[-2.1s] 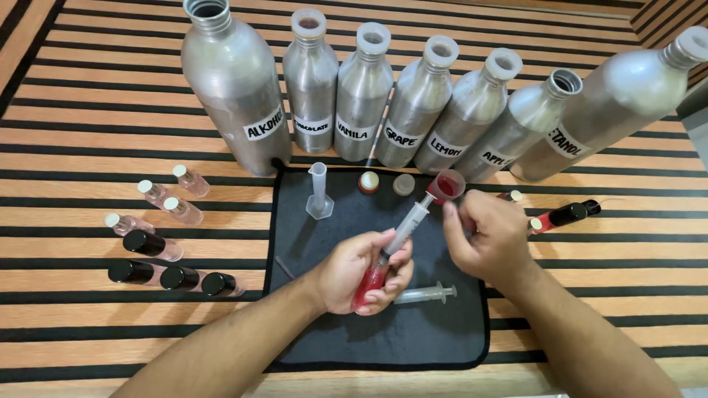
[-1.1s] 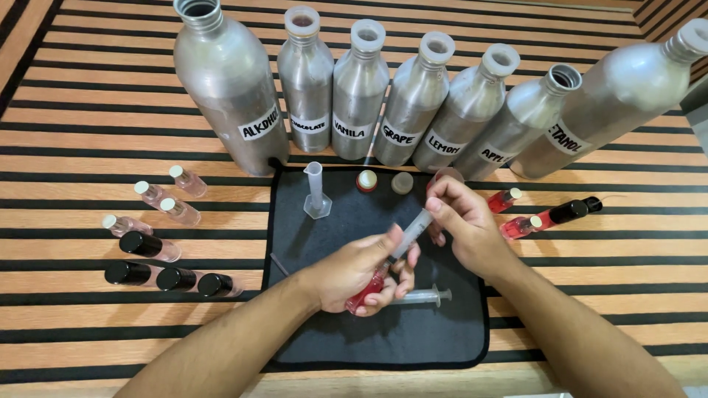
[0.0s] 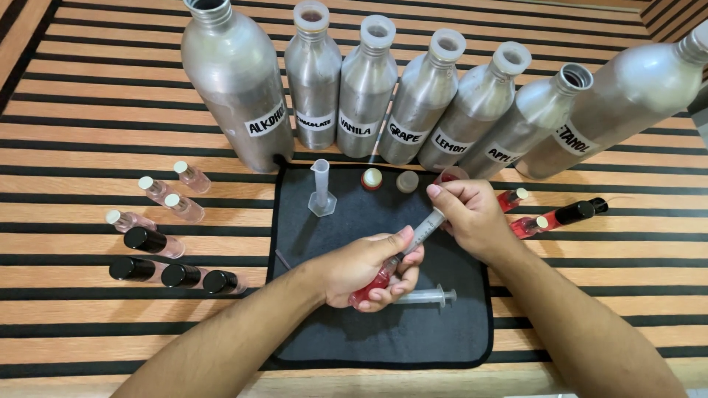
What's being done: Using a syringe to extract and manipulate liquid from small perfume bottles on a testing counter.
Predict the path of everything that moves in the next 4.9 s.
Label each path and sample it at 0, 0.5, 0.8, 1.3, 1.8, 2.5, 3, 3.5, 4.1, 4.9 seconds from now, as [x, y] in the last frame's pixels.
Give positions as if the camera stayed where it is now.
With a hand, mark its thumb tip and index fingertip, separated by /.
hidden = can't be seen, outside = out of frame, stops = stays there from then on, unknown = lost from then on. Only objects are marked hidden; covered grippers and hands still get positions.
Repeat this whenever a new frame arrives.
left hand: [414, 226]/[411, 262] [416, 225]/[412, 263] [416, 226]/[409, 264] [416, 225]/[410, 264] [417, 225]/[410, 264] [416, 227]/[409, 265] [416, 229]/[410, 267] [416, 229]/[411, 269] [419, 230]/[412, 270] [392, 247]/[382, 242]
right hand: [432, 184]/[439, 222] [432, 181]/[445, 221] [433, 180]/[444, 222] [436, 177]/[446, 219] [439, 178]/[446, 218] [444, 176]/[454, 217] [445, 175]/[455, 216] [446, 174]/[456, 217] [448, 171]/[457, 215] [484, 184]/[406, 226]

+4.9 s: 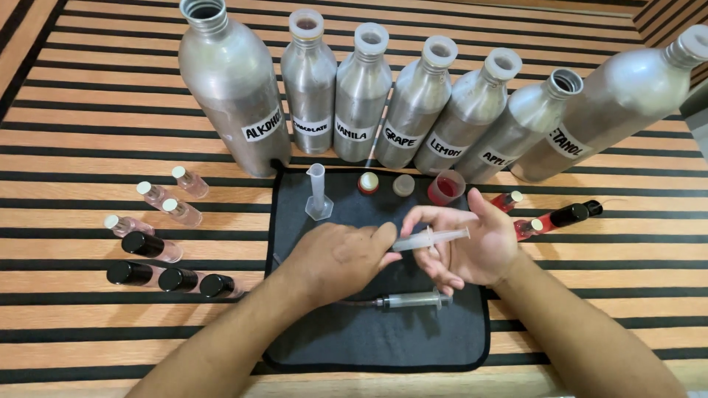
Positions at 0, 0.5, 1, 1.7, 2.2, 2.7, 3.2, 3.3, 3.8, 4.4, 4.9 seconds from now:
left hand: [391, 249]/[382, 244] [408, 247]/[398, 243] [410, 251]/[399, 243] [410, 251]/[399, 245] [410, 249]/[398, 245] [410, 249]/[398, 245] [409, 249]/[397, 245] [410, 248]/[398, 245] [410, 248]/[398, 244] [409, 244]/[402, 236] [404, 246]/[402, 233]
right hand: [481, 186]/[404, 229] [498, 214]/[432, 250] [500, 222]/[449, 256] [491, 229]/[455, 260] [480, 225]/[453, 259] [472, 227]/[456, 259] [462, 227]/[457, 262] [462, 226]/[457, 261] [458, 226]/[455, 261] [436, 237]/[423, 232] [437, 229]/[423, 227]

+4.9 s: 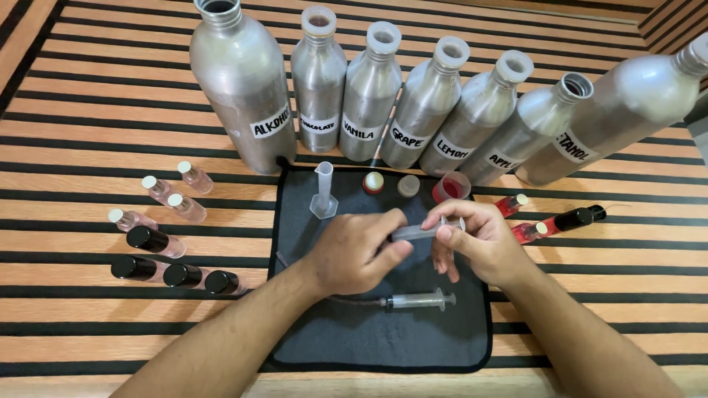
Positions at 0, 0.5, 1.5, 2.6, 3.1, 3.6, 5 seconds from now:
clear plastic syringe: [418, 232] [430, 241] [431, 233] stops
right hand: [441, 228]/[427, 226] [449, 217]/[455, 219] [450, 191]/[468, 224] [455, 185]/[472, 219] [458, 182]/[475, 217] [461, 181]/[478, 217] [466, 179]/[483, 218]

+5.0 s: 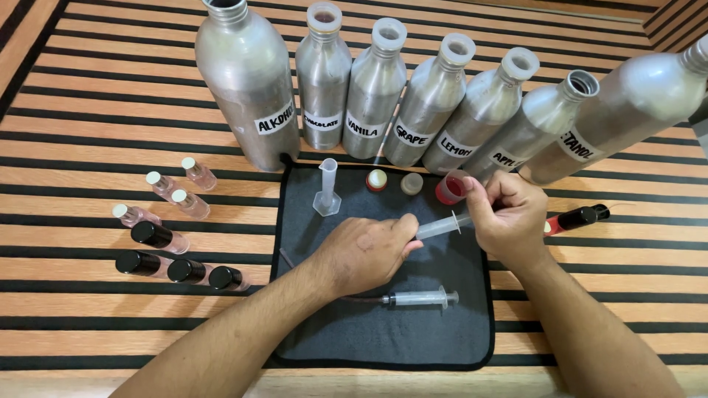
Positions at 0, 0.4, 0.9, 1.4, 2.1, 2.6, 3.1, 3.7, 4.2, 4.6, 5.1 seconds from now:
clear plastic syringe: [438, 227] [438, 227] [439, 227] [440, 226] [437, 213] [446, 234] [440, 234] [435, 235] [432, 237] stops
left hand: [415, 240]/[405, 241] [415, 240]/[405, 241] [414, 241]/[405, 240] [413, 240]/[406, 240] [411, 230]/[405, 254] [416, 238]/[406, 266] [403, 198]/[412, 263] [401, 199]/[420, 263] stops
right hand: [470, 177]/[488, 216] [471, 176]/[489, 213] [475, 175]/[491, 212] [475, 175]/[490, 212] [497, 193]/[420, 213] [518, 183]/[444, 254] [501, 187]/[457, 245] [495, 188]/[459, 243] [488, 188]/[458, 244] [489, 190]/[459, 244] [483, 190]/[459, 243]

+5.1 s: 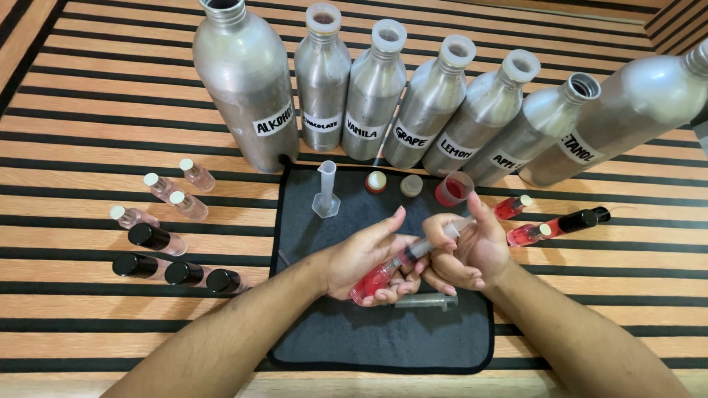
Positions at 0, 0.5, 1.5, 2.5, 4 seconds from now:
left hand: [402, 207]/[422, 269] [402, 207]/[422, 269] [402, 209]/[423, 268] [424, 236]/[415, 270] [423, 233]/[413, 268]
right hand: [482, 194]/[459, 247] [479, 194]/[456, 247] [473, 197]/[457, 247] [449, 200]/[458, 240] [450, 194]/[458, 234]

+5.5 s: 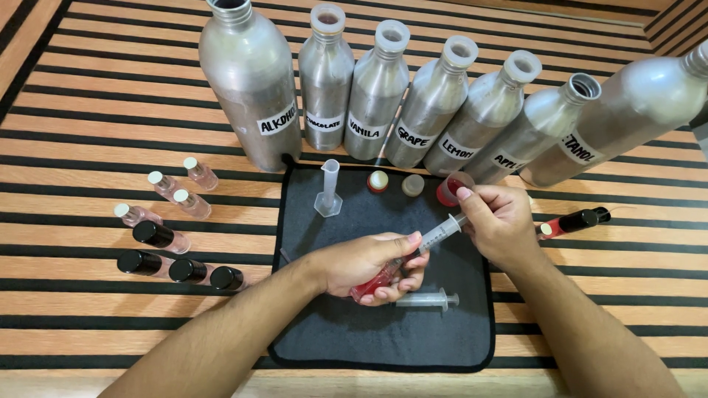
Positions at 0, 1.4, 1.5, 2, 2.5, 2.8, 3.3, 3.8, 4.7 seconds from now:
right hand: [462, 185]/[471, 226] [467, 183]/[479, 227] [467, 182]/[478, 227] [471, 182]/[480, 226] [471, 181]/[480, 225] [473, 181]/[480, 226] [475, 180]/[484, 224] [476, 178]/[485, 221] [517, 189]/[468, 248]

